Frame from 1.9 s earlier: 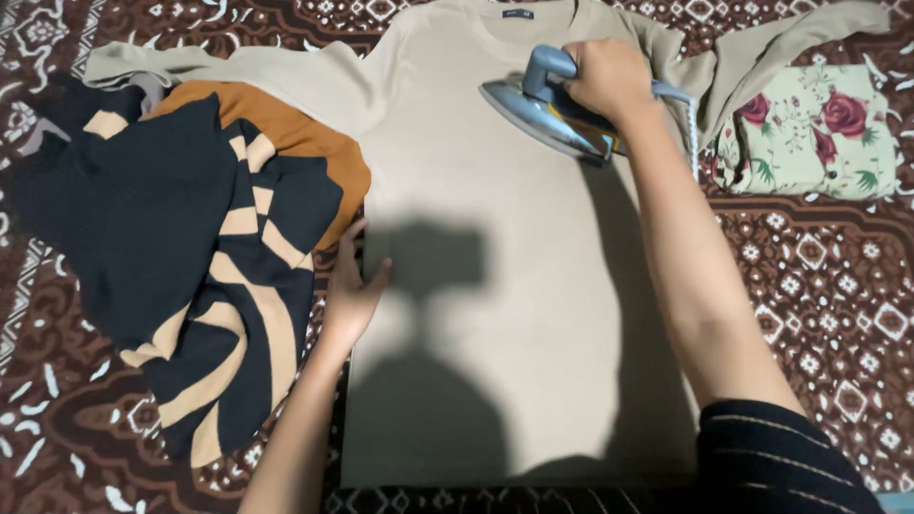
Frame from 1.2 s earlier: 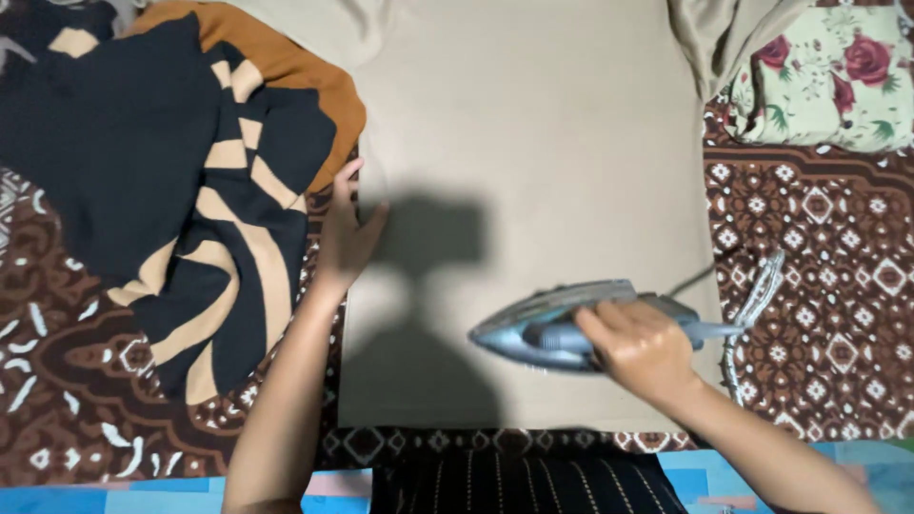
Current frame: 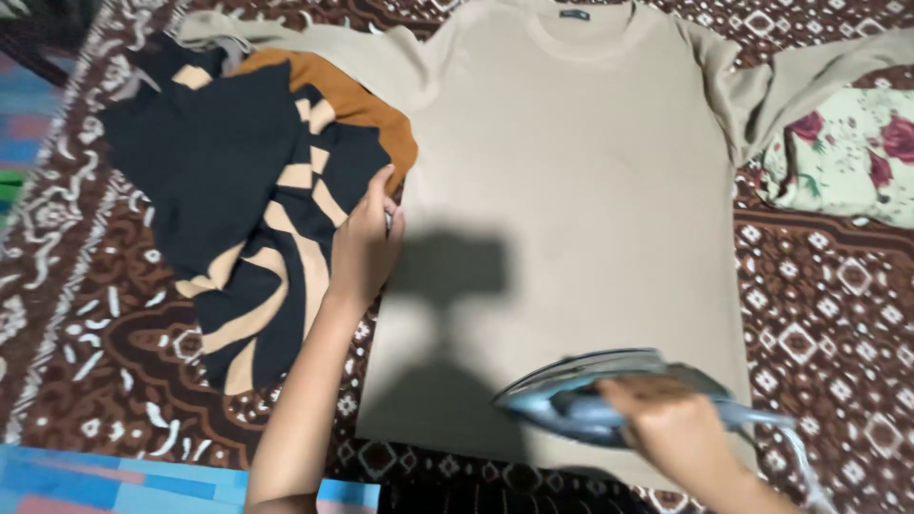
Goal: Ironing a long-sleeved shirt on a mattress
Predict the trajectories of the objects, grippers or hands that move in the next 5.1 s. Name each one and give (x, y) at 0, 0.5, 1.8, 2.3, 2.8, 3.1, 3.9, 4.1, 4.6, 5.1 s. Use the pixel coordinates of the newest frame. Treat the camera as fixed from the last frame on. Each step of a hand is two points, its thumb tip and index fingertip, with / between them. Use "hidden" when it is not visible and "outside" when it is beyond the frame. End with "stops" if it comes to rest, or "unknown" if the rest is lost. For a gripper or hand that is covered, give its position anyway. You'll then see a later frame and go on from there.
blue clothes iron: (597, 403) (655, 316) (676, 340) (898, 321) (905, 313) (896, 310) (785, 307) (808, 314) (675, 359) (645, 350)
beige long-sleeved shirt: (568, 221) (571, 218) (601, 236) (602, 237) (599, 241) (585, 235) (594, 241) (585, 239) (579, 229) (583, 235)
left hand: (397, 215)/(389, 170) (330, 48)/(296, 38) (555, 220)/(543, 202) (644, 355)/(663, 355) (664, 453)/(732, 442) (656, 374)/(674, 386) (578, 248)/(583, 234) (597, 235)/(614, 239) (571, 177)/(573, 171) (450, 131)/(449, 105)
right hand: (625, 414)/(603, 390) (687, 311)/(699, 310) (726, 350)/(736, 322) outside outside outside (811, 301)/(840, 294) (832, 314)/(863, 303) (707, 378)/(717, 352) (664, 351)/(681, 328)

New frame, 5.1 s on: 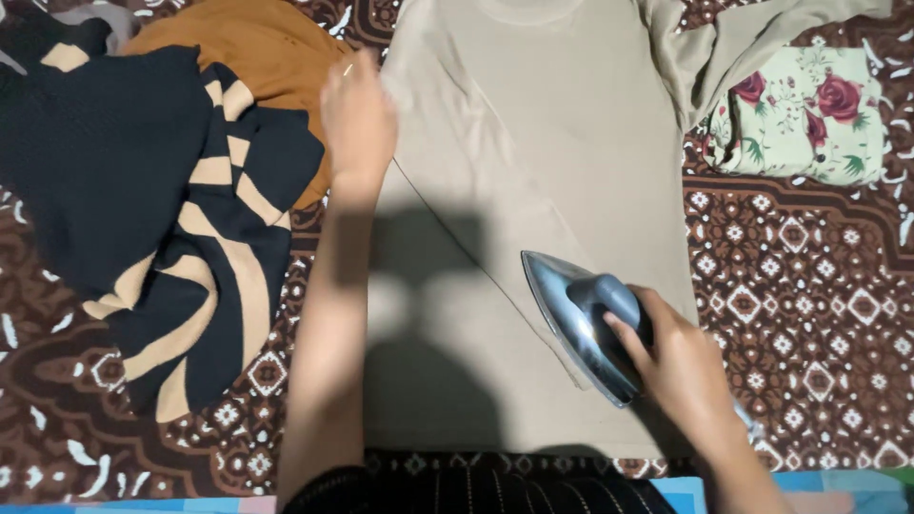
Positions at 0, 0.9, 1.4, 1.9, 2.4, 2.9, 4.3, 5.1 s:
blue clothes iron: (593, 321) (464, 131) (472, 72) (515, 289) (469, 112) (524, 163) (600, 379) (466, 104)
left hand: (381, 97)/(376, 67) (380, 119)/(326, 72) (378, 128)/(325, 71) (379, 124)/(332, 75) (376, 128)/(336, 71) (390, 123)/(351, 80) (377, 139)/(355, 98) (404, 132)/(391, 92)
right hand: (610, 321)/(627, 296) (454, 92)/(485, 80) (468, 27)/outside (518, 273)/(549, 259) (465, 71)/(486, 62) (531, 127)/(552, 109) (624, 381)/(647, 364) (471, 56)/(486, 51)

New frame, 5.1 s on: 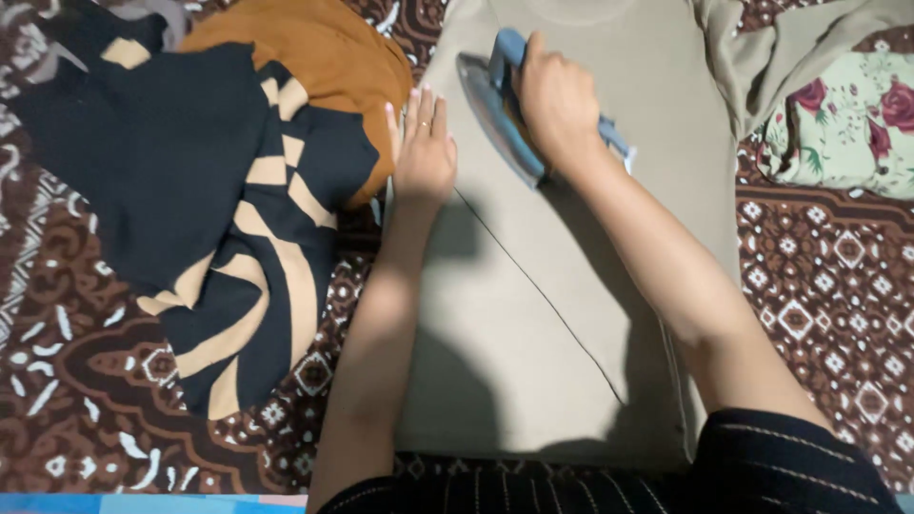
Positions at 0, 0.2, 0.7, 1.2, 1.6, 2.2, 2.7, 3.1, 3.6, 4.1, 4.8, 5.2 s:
blue clothes iron: (514, 111) (517, 63) (517, 181) (561, 170) (630, 336) (542, 236) (603, 334) (510, 158) (592, 318) (627, 348) (617, 287) (614, 276)
left hand: (450, 136)/(440, 96) (449, 130)/(439, 90) (441, 136)/(438, 98) (435, 126)/(443, 98) (436, 123)/(445, 98) (423, 116)/(435, 95) (420, 125)/(429, 102) (401, 138)/(423, 93) (412, 144)/(428, 107) (416, 131)/(427, 95) (454, 151)/(457, 134) (462, 180)/(442, 143)
right hand: (523, 65)/(539, 59) (530, 18)/(545, 8) (526, 156)/(545, 123) (570, 139)/(590, 113) (653, 339)/(652, 300) (547, 227)/(559, 203) (624, 332)/(629, 306) (509, 146)/(514, 123) (614, 326)/(598, 313) (653, 355)/(653, 324) (637, 267)/(638, 249) (628, 270)/(634, 249)

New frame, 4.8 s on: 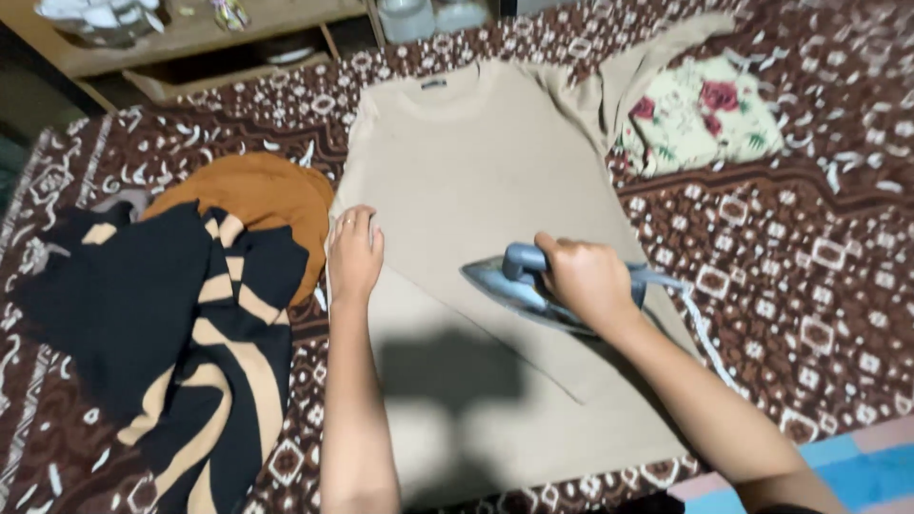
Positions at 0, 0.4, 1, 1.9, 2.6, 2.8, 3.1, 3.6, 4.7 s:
blue clothes iron: (540, 288) (536, 279) (482, 246) (484, 241) (473, 238) (463, 223) (457, 208) (539, 327) (701, 212)
left hand: (376, 225)/(376, 212) (388, 245)/(363, 222) (380, 242)/(366, 220) (375, 241)/(369, 220) (369, 246)/(366, 224) stops
right hand: (548, 266)/(543, 251) (544, 271)/(541, 252) (490, 212)/(481, 197) (491, 220)/(481, 204) (474, 226)/(471, 212) (469, 197)/(459, 187) (463, 175)/(460, 173) (558, 316)/(545, 294) (731, 218)/(755, 214)

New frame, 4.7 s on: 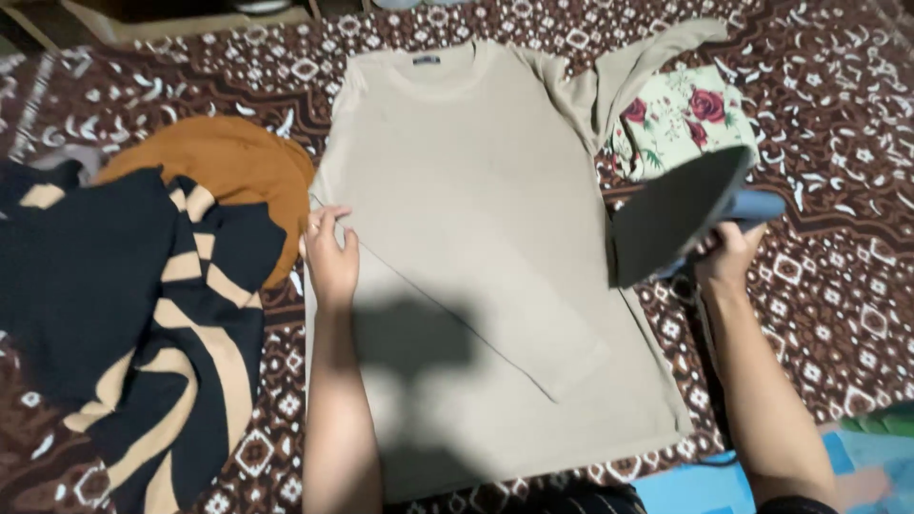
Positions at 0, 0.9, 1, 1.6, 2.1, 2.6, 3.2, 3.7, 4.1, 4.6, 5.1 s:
blue clothes iron: (688, 217) (736, 235) stops
beige long-sleeved shirt: (464, 254) (464, 254) (464, 254) (474, 225) (475, 265) (484, 273) (474, 268) (474, 268) (481, 273) (474, 264) (474, 251)
left hand: (347, 231)/(350, 212) (351, 230)/(355, 213) (350, 230)/(355, 213) (353, 232)/(357, 214) (393, 232)/(401, 225) (415, 285)/(412, 283) (449, 371)/(428, 372) (425, 362)/(408, 337) (405, 393)/(384, 379) (511, 132)/(487, 130) (522, 110)/(498, 63)
right hand: (714, 223)/(737, 221) (703, 74)/(699, 67) (683, 67)/(683, 58) outside/(709, 2) (674, 436)/(614, 383) (610, 335)/(587, 316) (521, 286)/(521, 277) (535, 270)/(527, 264) (564, 266)/(558, 259) (522, 218)/(543, 177) (519, 220)/(548, 177)

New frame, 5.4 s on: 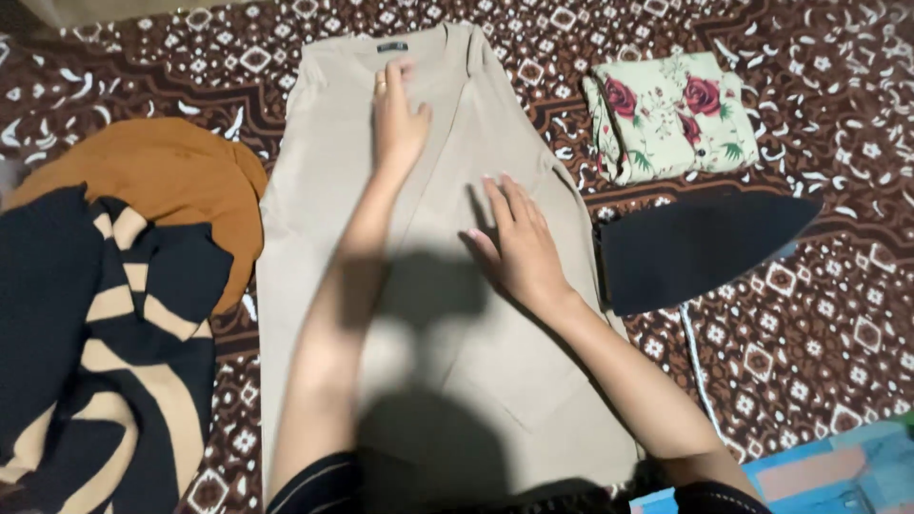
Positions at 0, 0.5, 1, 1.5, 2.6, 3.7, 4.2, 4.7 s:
blue clothes iron: (703, 248) (703, 248) (652, 250) (494, 226) (447, 376) (443, 323) (485, 234) (479, 336)
left hand: (421, 117)/(413, 80) (381, 411)/(360, 402) (380, 451)/(368, 362) (367, 467)/(368, 369) (355, 493)/(383, 475) (358, 414)/(346, 413) (363, 413)/(354, 408) (427, 455)/(425, 403)
right hand: (474, 237)/(488, 187) (824, 249)/(804, 231) (677, 217)/(672, 213) (454, 213)/(508, 196) (454, 418)/(452, 369) (440, 332)/(460, 295) (469, 215)/(510, 204) (479, 321)/(504, 292)

